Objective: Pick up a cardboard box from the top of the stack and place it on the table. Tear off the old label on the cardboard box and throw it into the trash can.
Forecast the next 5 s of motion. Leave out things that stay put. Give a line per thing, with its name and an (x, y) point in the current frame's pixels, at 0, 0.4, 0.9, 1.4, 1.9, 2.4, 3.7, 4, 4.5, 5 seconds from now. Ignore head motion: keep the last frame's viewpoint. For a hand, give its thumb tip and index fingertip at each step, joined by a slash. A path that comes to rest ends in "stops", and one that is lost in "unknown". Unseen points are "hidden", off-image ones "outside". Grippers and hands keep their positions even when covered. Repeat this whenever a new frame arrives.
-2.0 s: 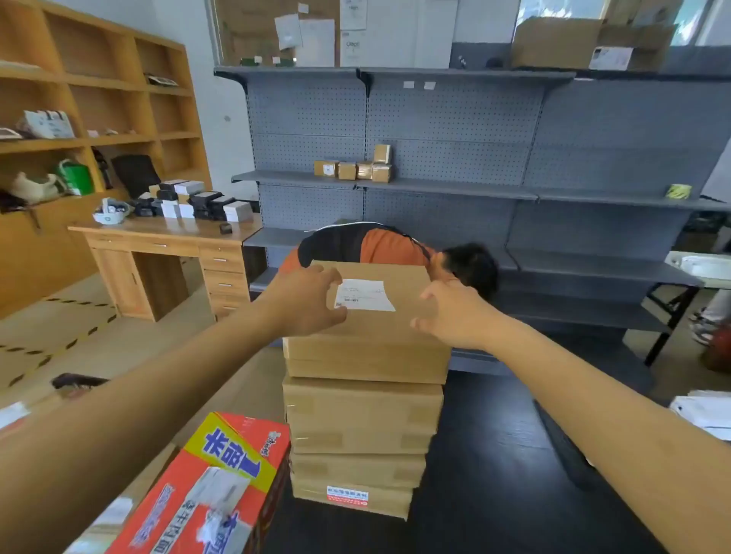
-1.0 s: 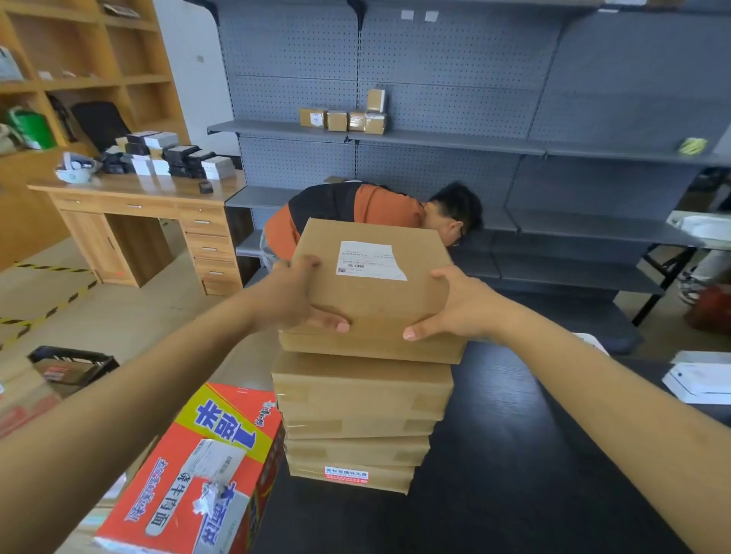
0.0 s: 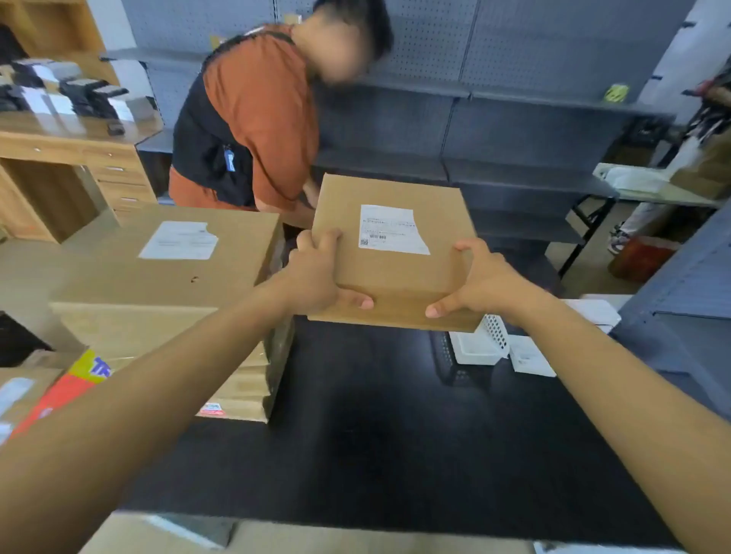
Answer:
brown cardboard box: (392, 249) (387, 312) (383, 355) (384, 365) (382, 360) stops
old white label with torn edge: (392, 230) (385, 302) (379, 354) (380, 365) (379, 368) (379, 366) (378, 365) (376, 364) (372, 361) (369, 364)
left hand: (374, 304)/(340, 229) (368, 370)/(341, 300) (367, 418)/(338, 352) (375, 431)/(337, 367) (369, 398)/(341, 351) (372, 394)/(341, 342) stops
right hand: (426, 314)/(456, 242) (410, 382)/(436, 312) (400, 426)/(424, 363) (426, 431)/(425, 375) (392, 346)/(391, 347) (395, 345)/(393, 347) (392, 344)/(395, 342) (394, 347)/(390, 350) (372, 354)/(386, 337) (384, 356)/(383, 353)

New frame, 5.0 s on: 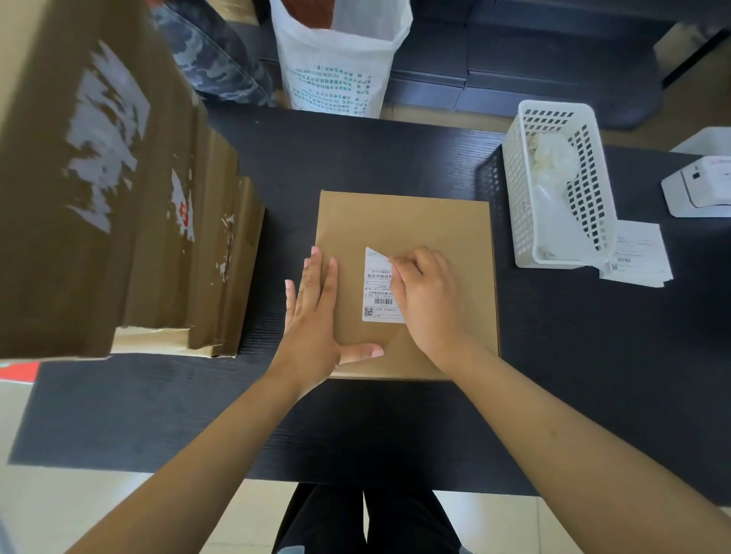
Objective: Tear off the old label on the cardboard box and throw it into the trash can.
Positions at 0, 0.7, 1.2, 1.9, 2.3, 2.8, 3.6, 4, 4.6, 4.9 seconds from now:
old white label with torn edge: (382, 288) (387, 276) (388, 279) (387, 302) (402, 321) (434, 241) (441, 281) (439, 276) hidden hidden
left hand: (389, 348)/(330, 254) (396, 336)/(333, 248) (395, 332)/(333, 242) (396, 334)/(335, 242) (388, 334)/(337, 243) (392, 335)/(337, 243) (392, 335)/(339, 243) (394, 336)/(340, 242) (394, 328)/(339, 240) (430, 298)/(424, 235)
right hand: (406, 272)/(405, 270) (420, 260)/(413, 249) (415, 261)/(406, 255) (421, 317)/(417, 317) (440, 320)/(433, 323) (449, 250)/(443, 202) (442, 239)/(465, 248) (404, 277)/(436, 239) (438, 263)/(440, 286) (476, 256)/(469, 266)

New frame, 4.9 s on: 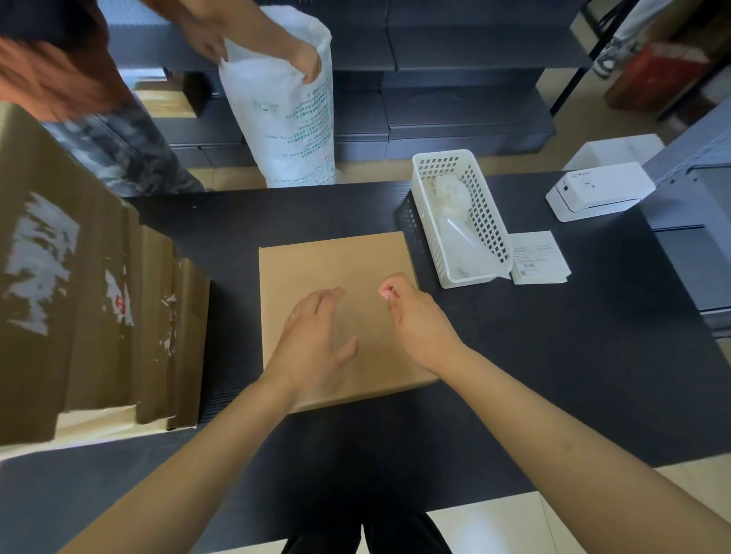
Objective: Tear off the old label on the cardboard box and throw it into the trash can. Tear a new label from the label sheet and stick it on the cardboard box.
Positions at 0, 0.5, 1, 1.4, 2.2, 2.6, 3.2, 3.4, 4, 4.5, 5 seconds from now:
left hand: (357, 332)/(342, 280) (456, 282)/(442, 242) (492, 263)/(475, 232) (536, 256)/(524, 224) (559, 286)/(545, 266) (539, 283)/(529, 266) (537, 281)/(526, 260) (537, 272)/(527, 258) (535, 264)/(539, 265) (532, 273)/(535, 275) (537, 270)/(540, 271)
right hand: (387, 289)/(384, 298) (486, 241)/(475, 243) (484, 236)/(473, 227) (557, 237)/(538, 227) (538, 271)/(528, 236) (543, 281)/(528, 242) (551, 261)/(543, 260) (548, 265)/(548, 261) (553, 271)/(553, 264) (567, 231)/(560, 231) (564, 252)/(563, 243)

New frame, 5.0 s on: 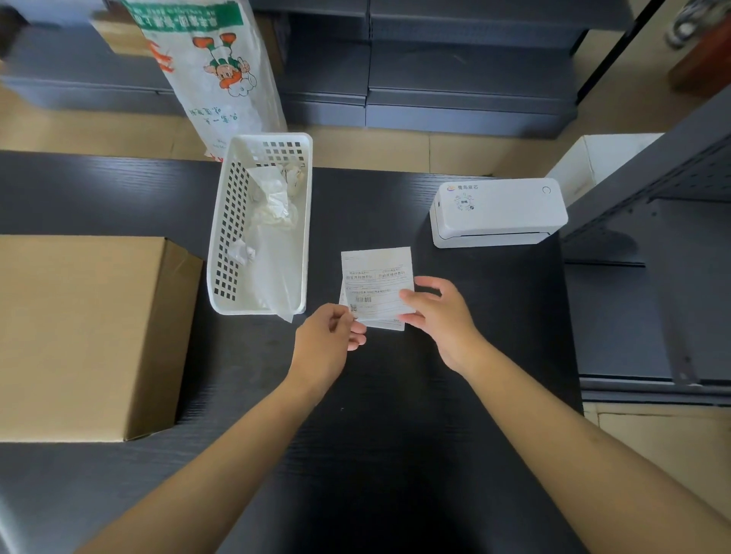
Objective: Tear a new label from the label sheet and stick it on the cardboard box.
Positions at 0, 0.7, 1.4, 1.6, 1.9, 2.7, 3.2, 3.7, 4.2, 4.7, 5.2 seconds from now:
new white shipping label: (378, 291) (399, 310) (399, 323) (399, 326) (396, 326) (396, 314) (394, 311) (401, 299) (389, 284) (385, 288) (373, 304)
left hand: (346, 313)/(354, 314) (398, 251)/(409, 254) (402, 277)/(403, 270) (402, 276)/(402, 273) (404, 283)/(402, 280) (407, 277)/(406, 276) (409, 278)/(408, 275) (393, 273)/(394, 275) (365, 271)/(367, 273) (373, 272)/(376, 275) (368, 256)/(382, 267)
right hand: (401, 293)/(411, 280) (409, 284)/(405, 286) (410, 288)/(401, 281) (409, 289)/(400, 283) (408, 287)/(398, 287) (420, 283)/(415, 275) (412, 283)/(409, 280) (420, 271)/(415, 271) (421, 285)/(411, 276) (377, 288)/(387, 278) (387, 304)/(389, 298)

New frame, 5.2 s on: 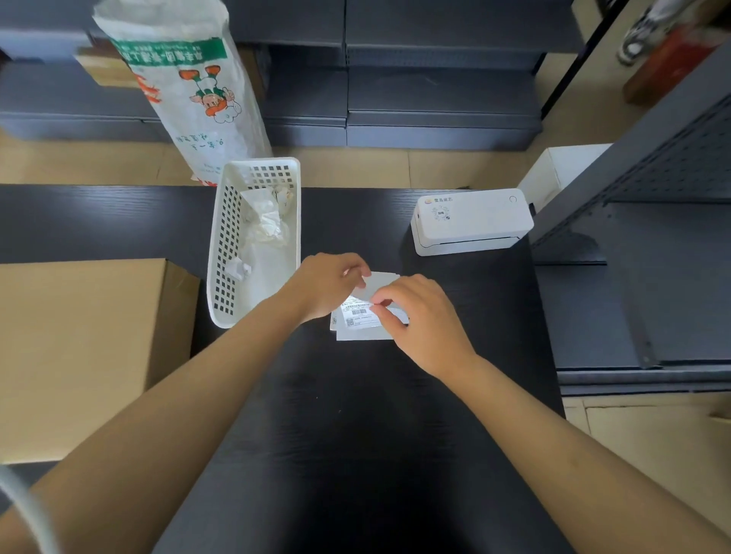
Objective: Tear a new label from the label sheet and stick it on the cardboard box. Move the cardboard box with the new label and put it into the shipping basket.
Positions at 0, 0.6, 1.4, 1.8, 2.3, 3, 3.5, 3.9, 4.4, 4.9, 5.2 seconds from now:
new white shipping label: (363, 308) (358, 341) (353, 282) (117, 316) outside (40, 357) (32, 359) (28, 367) (24, 368) (12, 376) (12, 374)
white label backing sheet: (378, 287) (371, 299) stops
left hand: (356, 266)/(370, 276) (355, 282)/(367, 293) (295, 276)/(317, 273) (68, 306)/(85, 323) outside (3, 354)/outside (3, 373)/(15, 314) outside/(4, 325) outside outside outside
right hand: (376, 308)/(378, 303) (403, 343)/(402, 345) (392, 253)/(396, 253) (171, 276)/(168, 283) (39, 328)/(35, 328) (92, 328)/(99, 315) (52, 372)/(91, 312) (64, 384)/(98, 325) (87, 372)/(142, 326) (9, 502)/(99, 368) (49, 493)/(97, 374)

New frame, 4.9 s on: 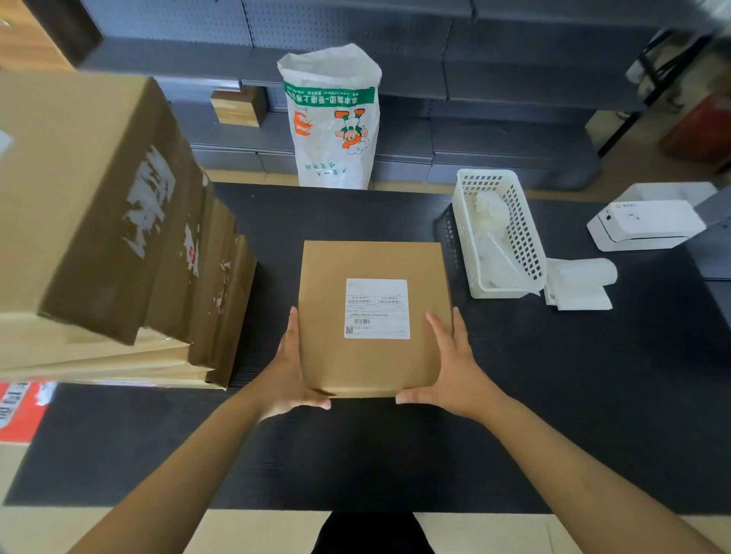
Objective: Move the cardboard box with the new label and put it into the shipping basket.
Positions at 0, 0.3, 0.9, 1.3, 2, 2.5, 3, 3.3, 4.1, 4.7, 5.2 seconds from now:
brown cardboard box: (376, 316) (383, 311) (706, 320) outside hidden hidden outside outside outside outside outside
new white shipping label: (377, 308) (386, 304) outside outside hidden hidden outside outside outside outside outside
left hand: (336, 408)/(290, 306) (335, 397)/(292, 293) (575, 447)/(598, 244) outside unknown
right hand: (396, 401)/(431, 308) (407, 402)/(440, 310) (698, 495)/outside outside unknown

